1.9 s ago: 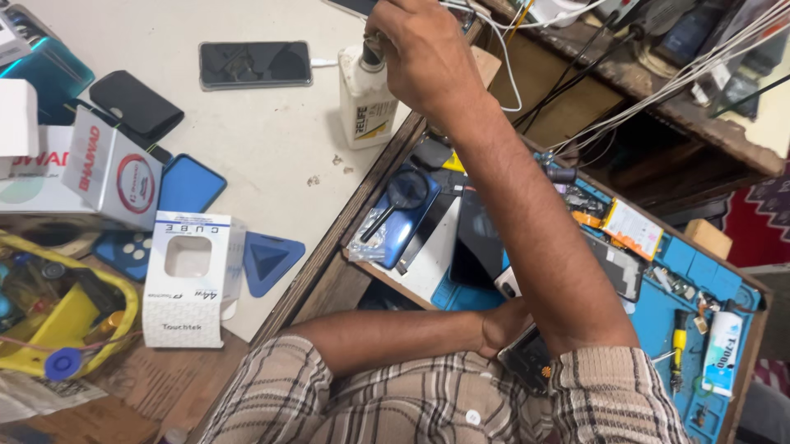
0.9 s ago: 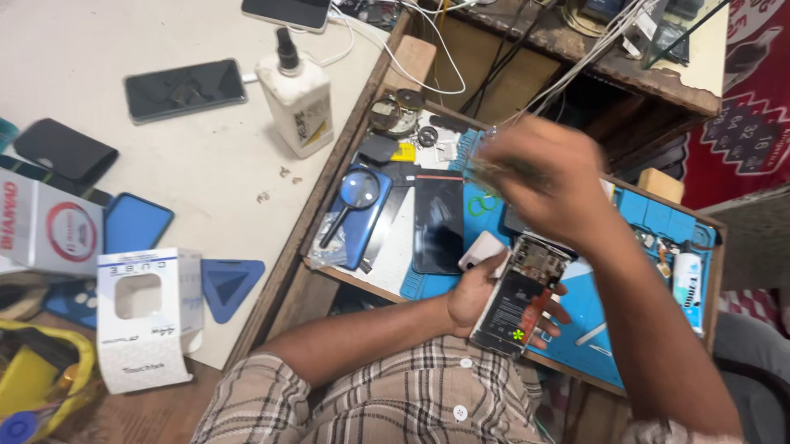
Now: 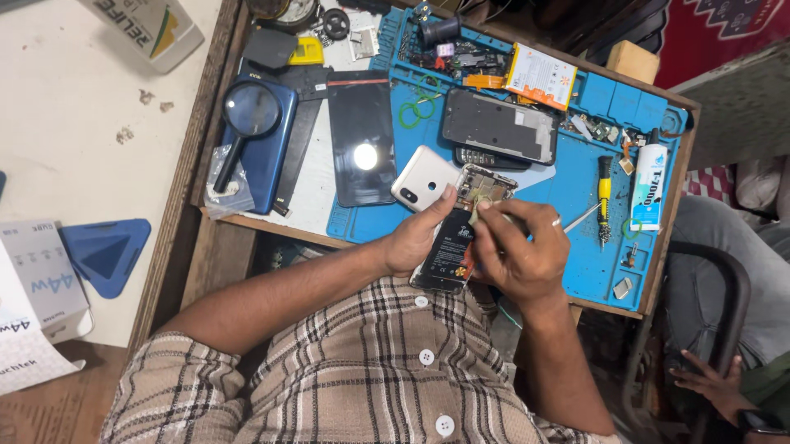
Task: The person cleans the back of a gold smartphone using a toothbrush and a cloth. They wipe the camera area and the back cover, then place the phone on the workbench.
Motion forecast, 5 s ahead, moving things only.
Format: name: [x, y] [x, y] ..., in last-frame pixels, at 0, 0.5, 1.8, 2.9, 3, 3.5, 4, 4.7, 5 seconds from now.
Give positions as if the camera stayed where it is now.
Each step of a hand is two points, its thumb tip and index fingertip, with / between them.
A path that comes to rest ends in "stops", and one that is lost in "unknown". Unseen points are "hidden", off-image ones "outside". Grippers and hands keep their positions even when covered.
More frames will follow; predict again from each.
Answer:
olive green cloth: [486, 215] [481, 229] [497, 227] [489, 224] [482, 223] [495, 229] [477, 227] [498, 226] [461, 225]
left hand: [445, 185]/[490, 218] [444, 190]/[481, 235] [447, 192]/[487, 231] [444, 192]/[487, 226] [445, 192]/[486, 229] [443, 196]/[483, 227] [443, 191]/[485, 231] [422, 181]/[488, 212] [440, 173]/[492, 192]
right hand: [480, 222]/[484, 208] [480, 230]/[482, 219] [487, 219]/[495, 210] [481, 223]/[488, 215] [475, 225]/[482, 217] [488, 222]/[492, 213] [474, 231]/[480, 222] [492, 222]/[501, 218] [461, 236]/[461, 224]

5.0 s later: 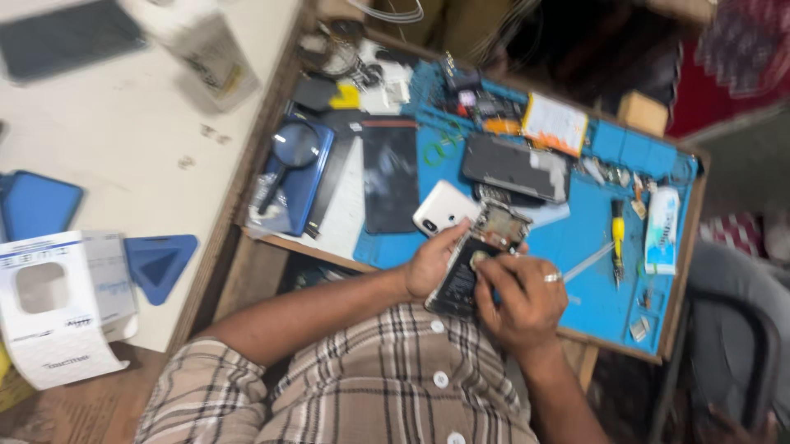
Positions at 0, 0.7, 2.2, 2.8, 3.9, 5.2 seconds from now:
opened smartphone with exposed battery: [478, 261] [482, 238] [491, 252] [493, 283] [492, 271] [481, 198]
olive green cloth: [481, 263] [451, 285] [500, 258] [548, 246] [559, 262] [498, 272]
left hand: [464, 217]/[512, 236] [468, 209]/[514, 217] [489, 234]/[503, 207] [487, 242]/[533, 271] [496, 268]/[519, 261] [477, 183]/[518, 157]
right hand: [481, 274]/[482, 261] [455, 296]/[453, 285] [495, 266]/[501, 258] [541, 243]/[545, 230] [552, 255]/[559, 246] [493, 274]/[498, 267]

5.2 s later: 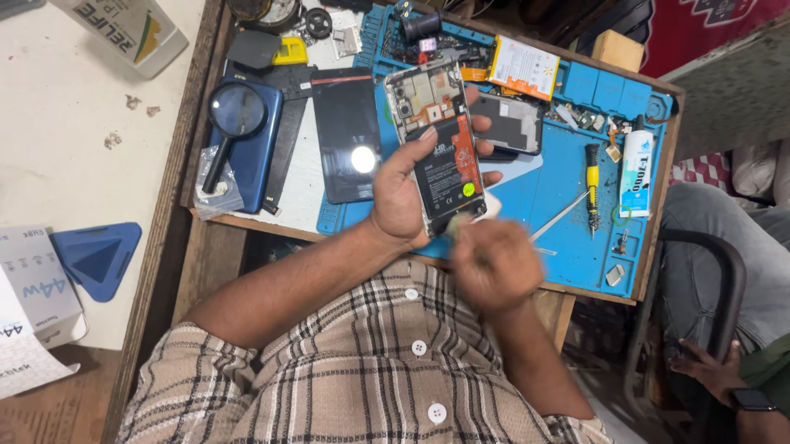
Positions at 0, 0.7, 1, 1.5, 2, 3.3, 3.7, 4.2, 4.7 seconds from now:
opened smartphone with exposed battery: [436, 148] [440, 160] [449, 167] [447, 168] [442, 168] [290, 105] [331, 135] [345, 147] [423, 171]
olive green cloth: [460, 228] [495, 226] [451, 225] [459, 223] [473, 216] [561, 164] [557, 172] stops
gold phone back cover: [486, 207] [486, 207] [486, 207] [486, 207] [486, 207] [486, 207] [486, 207] [449, 192] [469, 178]
left hand: [429, 130]/[473, 96] [414, 113]/[462, 109] [409, 110]/[466, 122] [410, 117]/[467, 125] [399, 113]/[470, 124] [205, 76]/[318, 34] [346, 154]/[348, 105] [387, 171]/[326, 62] [457, 213]/[403, 72]
right hand: [457, 231]/[460, 223] [494, 224]/[504, 216] [449, 234]/[457, 230] [453, 228]/[459, 225] [466, 218]/[470, 214] [549, 167]/[556, 163] [452, 246]/[471, 183] [468, 244]/[483, 185] [484, 244]/[468, 174]

